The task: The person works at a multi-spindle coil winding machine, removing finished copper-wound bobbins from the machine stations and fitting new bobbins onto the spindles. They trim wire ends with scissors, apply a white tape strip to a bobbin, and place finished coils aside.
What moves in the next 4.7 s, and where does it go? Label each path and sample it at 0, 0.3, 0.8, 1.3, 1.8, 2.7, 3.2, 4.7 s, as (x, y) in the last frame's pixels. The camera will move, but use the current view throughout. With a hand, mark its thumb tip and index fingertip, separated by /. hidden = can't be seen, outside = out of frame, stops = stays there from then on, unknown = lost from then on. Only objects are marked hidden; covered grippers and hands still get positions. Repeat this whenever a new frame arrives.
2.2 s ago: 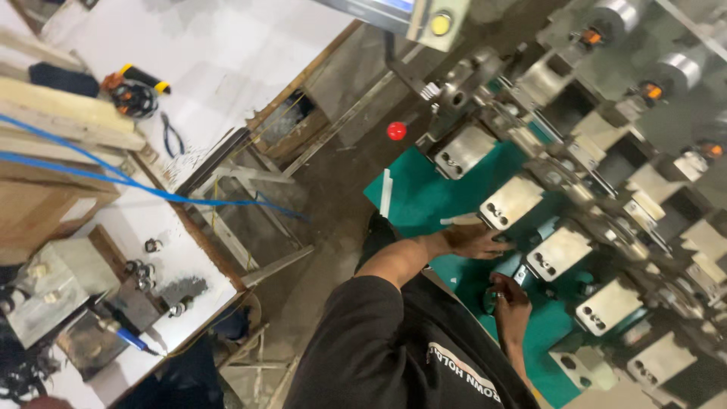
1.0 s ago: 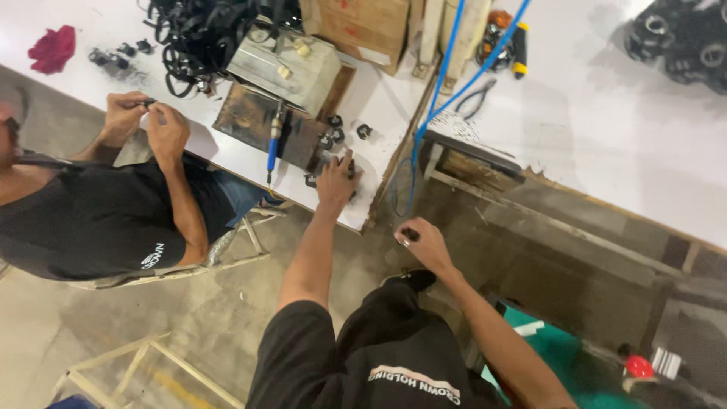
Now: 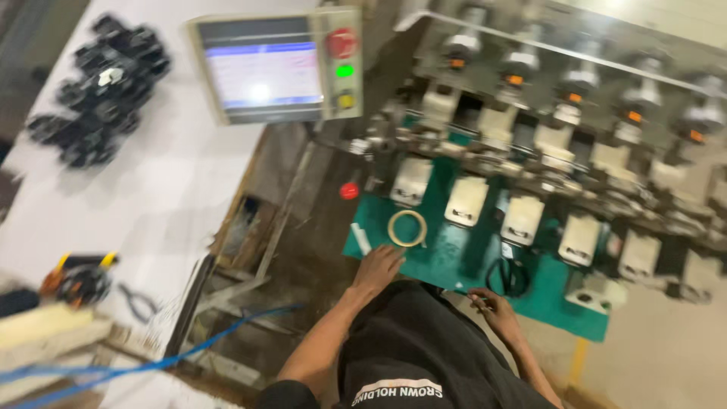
black plastic bobbin: (495, 313) (563, 288) (597, 302) (633, 316) (660, 320) (674, 314) stops
left hand: (408, 259)/(407, 246) (500, 219)/(503, 189) (539, 211)/(542, 180) (518, 202)/(510, 187) (519, 193)/(519, 185) (478, 217)/(487, 219) (485, 196)/(502, 184) (496, 256)/(498, 257)
right hand: (468, 291)/(464, 285) (538, 277)/(535, 270) (541, 248)/(552, 237) (596, 325)/(588, 313) (627, 317)/(619, 316) (512, 195)/(510, 177) (521, 252)/(529, 232) (495, 272)/(502, 263)

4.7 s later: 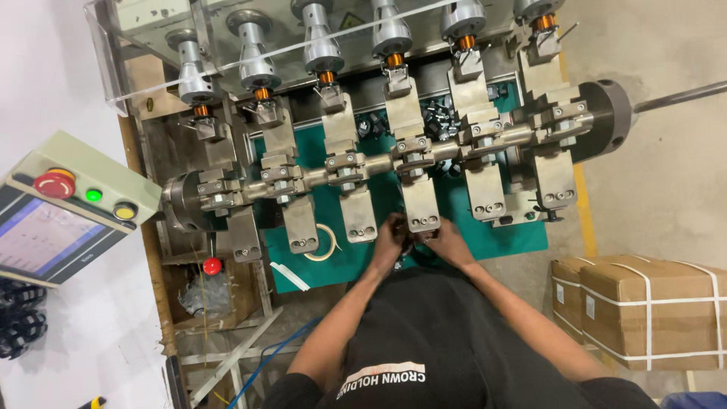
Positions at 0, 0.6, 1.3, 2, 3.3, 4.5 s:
black plastic bobbin: hidden (448, 251) (488, 226) stops
black plastic bobbin: hidden hidden hidden (415, 251) (428, 234) (428, 234)
left hand: (408, 218)/(411, 218) (442, 248)/(444, 253) (405, 264)/(400, 255) (407, 248)/(406, 235) (372, 268)/(374, 245) (290, 255)/(314, 250)
right hand: (412, 235)/(417, 221) (450, 256)/(443, 244) (484, 229)/(466, 227) (429, 245)/(419, 244) (374, 282)/(366, 274) (336, 248)/(333, 246)

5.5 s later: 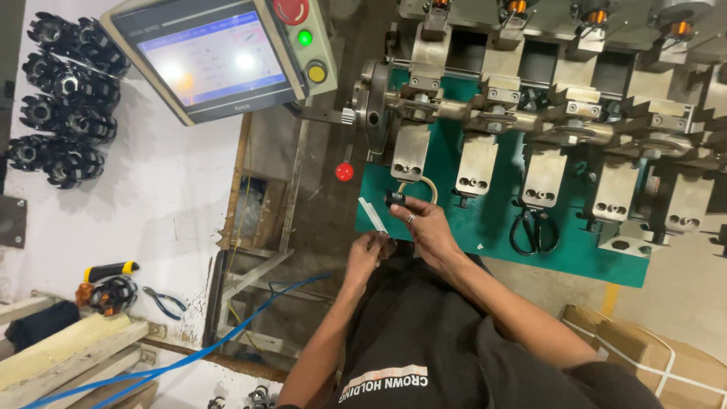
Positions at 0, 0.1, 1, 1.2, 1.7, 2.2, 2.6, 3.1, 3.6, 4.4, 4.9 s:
rotating steel shaft with six bobbin holders: (602, 133) (602, 133) (602, 133) (602, 133) (602, 133) (602, 133) (602, 133) (602, 133) (606, 131) (578, 123) (578, 123)
left hand: (384, 233)/(390, 240) (377, 236)/(383, 242) (415, 234)/(417, 241) (405, 219)/(413, 229) (448, 242)/(438, 223) (445, 247)/(437, 223) (453, 252)/(437, 224) (287, 157)/(302, 158) (339, 139)/(333, 148) (374, 155)/(337, 129) (368, 223)/(360, 218)
right hand: (398, 209)/(394, 201) (399, 198)/(396, 192) (461, 245)/(456, 236) (559, 249)/(554, 246) (605, 249)/(659, 226) (608, 246)/(660, 213) (611, 242)/(662, 213) outside outside (677, 215)/(674, 224) (551, 216)/(555, 193)

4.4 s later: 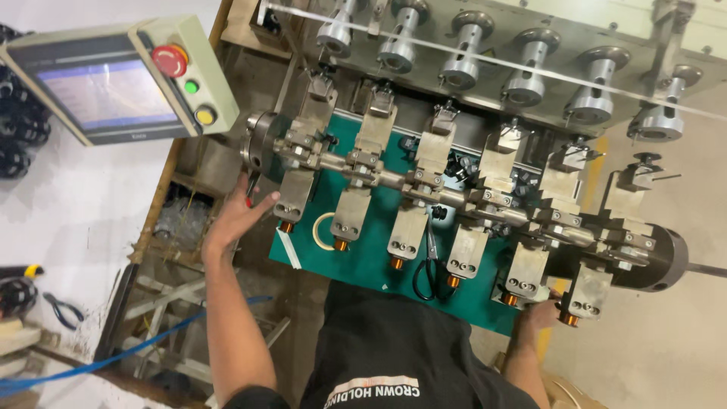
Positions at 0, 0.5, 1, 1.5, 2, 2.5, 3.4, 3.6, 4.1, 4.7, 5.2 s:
roll of white tape: (329, 232) (329, 232) (325, 270) (311, 304) (306, 304) (320, 309) (311, 305) (320, 303) (327, 302) (334, 306) (341, 307)
left hand: (278, 193)/(252, 164) (278, 255)/(273, 248) (316, 262)/(321, 251) (302, 240)/(300, 235) (316, 274)/(313, 270) (315, 280)/(307, 269) (322, 277)/(318, 271) (310, 245)/(307, 238) (319, 251)/(317, 245) (318, 239)/(313, 227) (330, 250)/(325, 246)
right hand: (560, 278)/(559, 286) (442, 267)/(444, 247) (313, 266)/(316, 265) (305, 275)/(305, 274) (302, 276)/(301, 278) (317, 286)/(317, 286) (305, 273)/(304, 276) (309, 267)/(309, 268) (316, 270)/(315, 270) (324, 270)/(327, 270) (331, 273)/(331, 273)

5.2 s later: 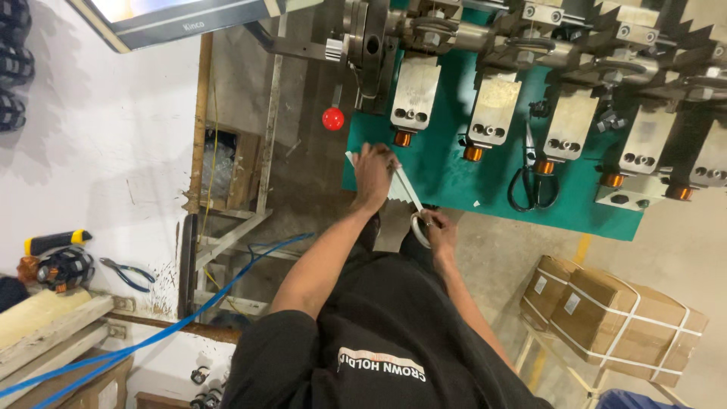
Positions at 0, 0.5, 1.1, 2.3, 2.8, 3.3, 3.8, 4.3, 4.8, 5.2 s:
black-handled scissors: (532, 177) (532, 177) (528, 193) (540, 203) (539, 189) (539, 185) (549, 194) outside outside outside
roll of white tape: (423, 229) (489, 170) (503, 114) stops
left hand: (408, 169)/(402, 164) (379, 228)/(370, 219) (399, 206)/(398, 210) (331, 188)/(343, 180) (322, 173)/(334, 171) (325, 172)/(331, 171) (333, 165)/(328, 172) (319, 181)/(333, 188) (393, 208)/(390, 223) (407, 201)/(402, 215)
right hand: (418, 194)/(415, 194) (473, 185)/(488, 161) (531, 196)/(540, 158) (531, 185)/(553, 149) (542, 182)/(547, 159) (544, 186)/(542, 165) (543, 187)/(542, 169) outside outside outside

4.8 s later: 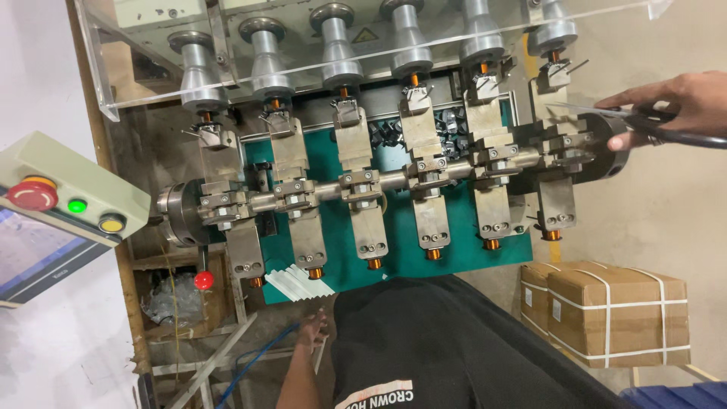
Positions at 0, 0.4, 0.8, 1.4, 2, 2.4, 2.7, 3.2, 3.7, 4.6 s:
black-handled scissors: (647, 123) (583, 118) (503, 115) (509, 119) (396, 133) (309, 150) (407, 267) (432, 231) (422, 218) (422, 218)
left hand: (328, 295)/(333, 307) (334, 288)/(338, 299) (332, 293)/(336, 302) (324, 291)/(330, 300) (314, 296)/(320, 302) (304, 295)/(312, 301) (308, 302)/(314, 308) (319, 304)/(321, 310) (235, 206)/(227, 196) (222, 136)/(203, 134)
right hand: (616, 155)/(610, 112) (554, 144)/(539, 114) (481, 143)/(466, 111) (480, 149)/(471, 123) (377, 172)/(366, 138) (291, 180)/(277, 152) (400, 296)/(377, 261) (415, 228)/(423, 205) (447, 276)/(445, 268) (437, 257)/(434, 259)

